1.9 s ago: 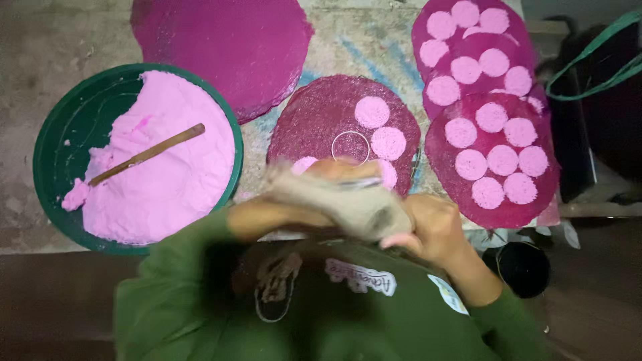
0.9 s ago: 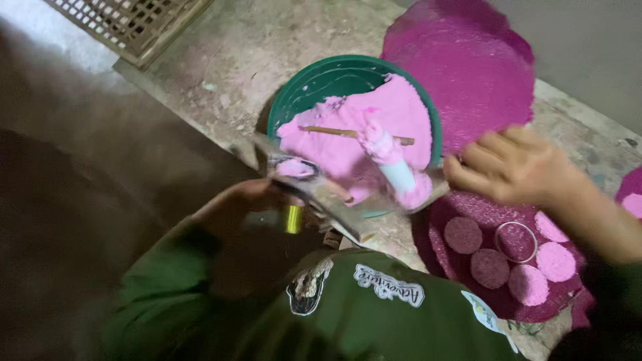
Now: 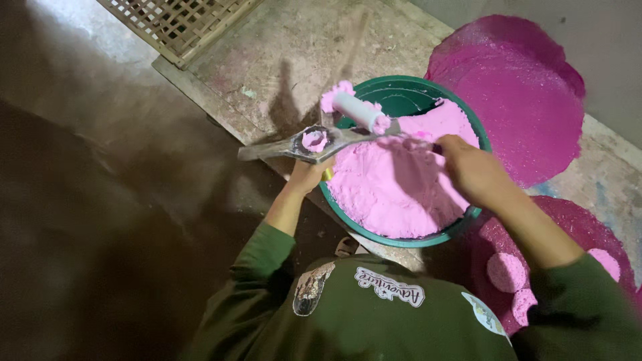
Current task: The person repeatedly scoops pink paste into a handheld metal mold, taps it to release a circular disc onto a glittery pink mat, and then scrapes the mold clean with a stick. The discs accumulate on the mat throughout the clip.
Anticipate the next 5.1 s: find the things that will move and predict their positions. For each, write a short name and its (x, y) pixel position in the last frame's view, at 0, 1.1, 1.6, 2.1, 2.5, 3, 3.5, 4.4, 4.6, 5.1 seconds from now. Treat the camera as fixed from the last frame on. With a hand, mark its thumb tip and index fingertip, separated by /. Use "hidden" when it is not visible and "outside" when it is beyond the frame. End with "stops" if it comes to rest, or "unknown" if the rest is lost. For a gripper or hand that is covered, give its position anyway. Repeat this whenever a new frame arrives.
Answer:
wooden dough press with brass cylinder: (326, 132) (327, 133) (299, 132) (311, 120) (377, 153) (373, 150) (354, 122) (378, 154) (360, 155) (352, 145)
flat wooden stick: (416, 142) (412, 131) (367, 148) (406, 180) (441, 177) (443, 169) (396, 157) (434, 174) (450, 180) (436, 175)
left hand: (332, 157)/(331, 151) (317, 162)/(333, 146) (293, 161)/(303, 151) (326, 133)/(321, 125) (389, 179)/(386, 139) (382, 173)/(385, 143) (364, 133)/(343, 97) (378, 167)/(381, 126) (359, 167)/(364, 132) (351, 158)/(352, 123)
right hand: (448, 162)/(443, 150) (433, 152)/(425, 136) (383, 158)/(376, 150) (426, 195)/(410, 184) (408, 183)/(397, 172) (412, 173)/(400, 161) (408, 183)/(398, 153) (404, 181)/(403, 176) (423, 192)/(427, 187) (406, 179)/(406, 173)

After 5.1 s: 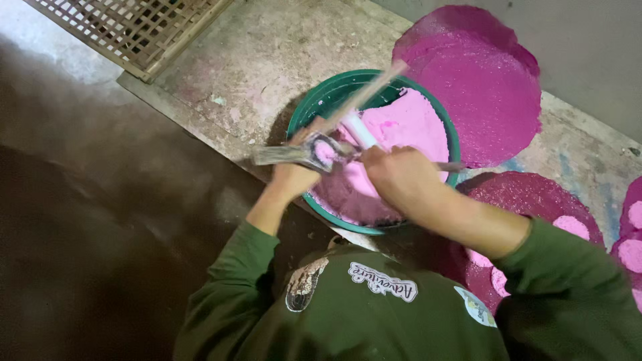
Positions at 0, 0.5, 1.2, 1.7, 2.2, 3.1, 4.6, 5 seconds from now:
wooden dough press with brass cylinder: (326, 142) (444, 177) (473, 250) (559, 260) outside (539, 243) (547, 236) (603, 256)
flat wooden stick: (406, 161) (361, 139) stops
thin white ring mold: (536, 251) (536, 251) (536, 251) (519, 252) (506, 252) (532, 256) stops
left hand: (327, 155)/(323, 120) (391, 212)/(401, 213) (468, 256)/(482, 234) (531, 261)/(545, 239) (484, 272)/(504, 263) (494, 166)/(504, 174) (515, 163)/(516, 172) (497, 249)/(503, 212)
right hand: (379, 169)/(378, 162) (523, 152)/(510, 97) (513, 284)/(556, 262) (569, 350)/(549, 303) outside/(596, 323) (569, 282)/(552, 321) (563, 270)/(555, 288) (625, 333)/(575, 310)

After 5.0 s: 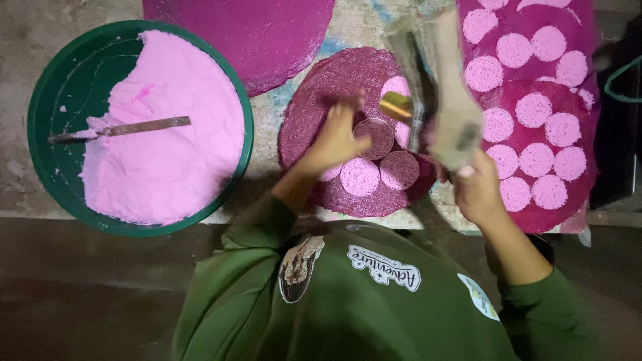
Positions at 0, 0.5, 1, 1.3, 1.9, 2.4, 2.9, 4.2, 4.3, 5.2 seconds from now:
wooden dough press with brass cylinder: (436, 100) (534, 157) (528, 160) (513, 153) (495, 162) (380, 157) (347, 136) (307, 153) (284, 208) (135, 175)
thin white ring mold: (373, 138) (377, 142) (324, 130) (324, 130) (334, 156) (333, 158) stops
left hand: (369, 139)/(362, 97) (377, 160)/(368, 105) (293, 102)/(281, 76) (303, 145)/(286, 119) (342, 174)/(340, 118) (286, 78)/(341, 80) (257, 91)/(286, 106) (346, 165)/(359, 136) (326, 231)/(342, 199) (157, 208)/(179, 193)
right hand: (466, 168)/(440, 161) (533, 217)/(502, 185) (527, 216)/(495, 186) (513, 209)/(481, 178) (497, 218)/(467, 185) (421, 164)/(413, 194) (371, 146)/(387, 156) (376, 198)/(402, 152) (355, 235)/(378, 173) (172, 81)/(132, 78)

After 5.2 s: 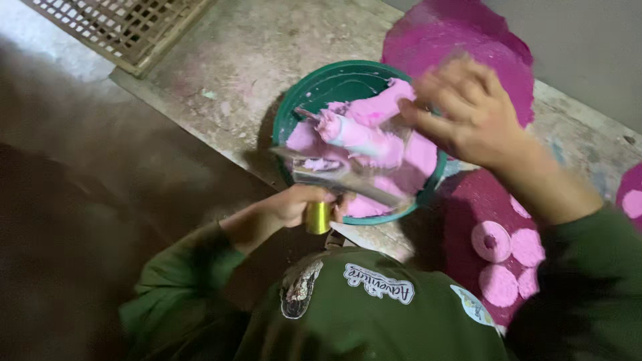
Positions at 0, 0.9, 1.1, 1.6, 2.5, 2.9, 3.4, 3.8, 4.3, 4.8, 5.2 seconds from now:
wooden dough press with brass cylinder: (341, 165) (286, 132) (285, 132) (343, 145) (314, 140) (331, 143) (302, 100) (284, 88) (435, 174) (468, 242) (547, 245)
flat wooden stick: (309, 115) (345, 158) (350, 180) (404, 150) (384, 144) (372, 155) (343, 156) (344, 157) (323, 147) stops
left hand: (331, 197)/(348, 196) (307, 145)/(301, 134) (306, 147)/(298, 132) (346, 155)/(347, 117) (330, 154)/(329, 118) (338, 148)/(336, 116) (318, 119)/(303, 87) (299, 99)/(266, 72) (389, 206)/(401, 205) (466, 247)/(487, 223) (519, 262)/(550, 234)
right hand: (426, 122)/(412, 108) (358, 172)/(350, 167) (373, 199)/(356, 179) (424, 155)/(419, 150) (439, 164)/(427, 149) (387, 163)/(388, 158) (369, 175)/(359, 151) (359, 176)/(346, 150) (506, 148)/(514, 96) (496, 268)/(527, 253) (619, 306)/(530, 280)

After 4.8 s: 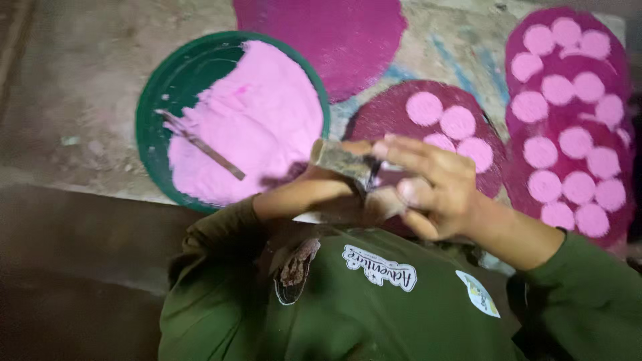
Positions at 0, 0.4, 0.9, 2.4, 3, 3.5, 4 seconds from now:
wooden dough press with brass cylinder: (363, 180) (450, 144) (435, 144) (502, 163) (548, 186) (548, 186) (524, 167)
thin white ring mold: (403, 164) (403, 164) (403, 164) (398, 163) (386, 134) (374, 128) (377, 171)
left hand: (371, 182)/(385, 151) (426, 173)/(447, 133) (375, 87)/(387, 87) (385, 185)/(393, 140) (386, 163)/(388, 102) (351, 131)/(353, 113) (375, 193)/(351, 145)
right hand: (390, 194)/(390, 176) (519, 172)/(456, 179) (471, 172)/(479, 196) (523, 211)/(482, 181) (545, 240)/(511, 199) (546, 241)/(504, 200) (531, 223)/(490, 186)

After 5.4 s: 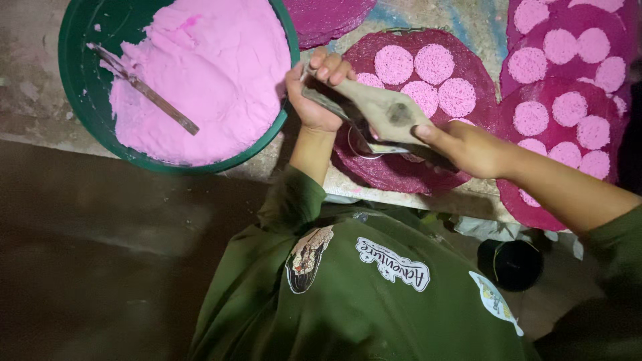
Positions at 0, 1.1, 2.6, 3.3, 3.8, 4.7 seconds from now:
wooden dough press with brass cylinder: (386, 118) (380, 118) (521, 144) outside outside outside
thin white ring mold: (366, 142) (366, 142) (366, 136) (287, 163) (289, 161) (293, 156)
glittery dark pink mesh mat: (413, 110) (413, 110) (413, 110) (413, 110) (413, 110) (468, 93)
left hand: (298, 64)/(313, 71) (307, 66)/(317, 72) (374, 155)/(351, 116) (300, 179)/(281, 151) (317, 141)/(314, 125) (360, 48)/(355, 45)
right hand: (421, 130)/(432, 162) (406, 127)/(416, 151) (508, 201)/(486, 166) (302, 20)/(319, 2) (491, 94)/(489, 95) (533, 80)/(534, 75)

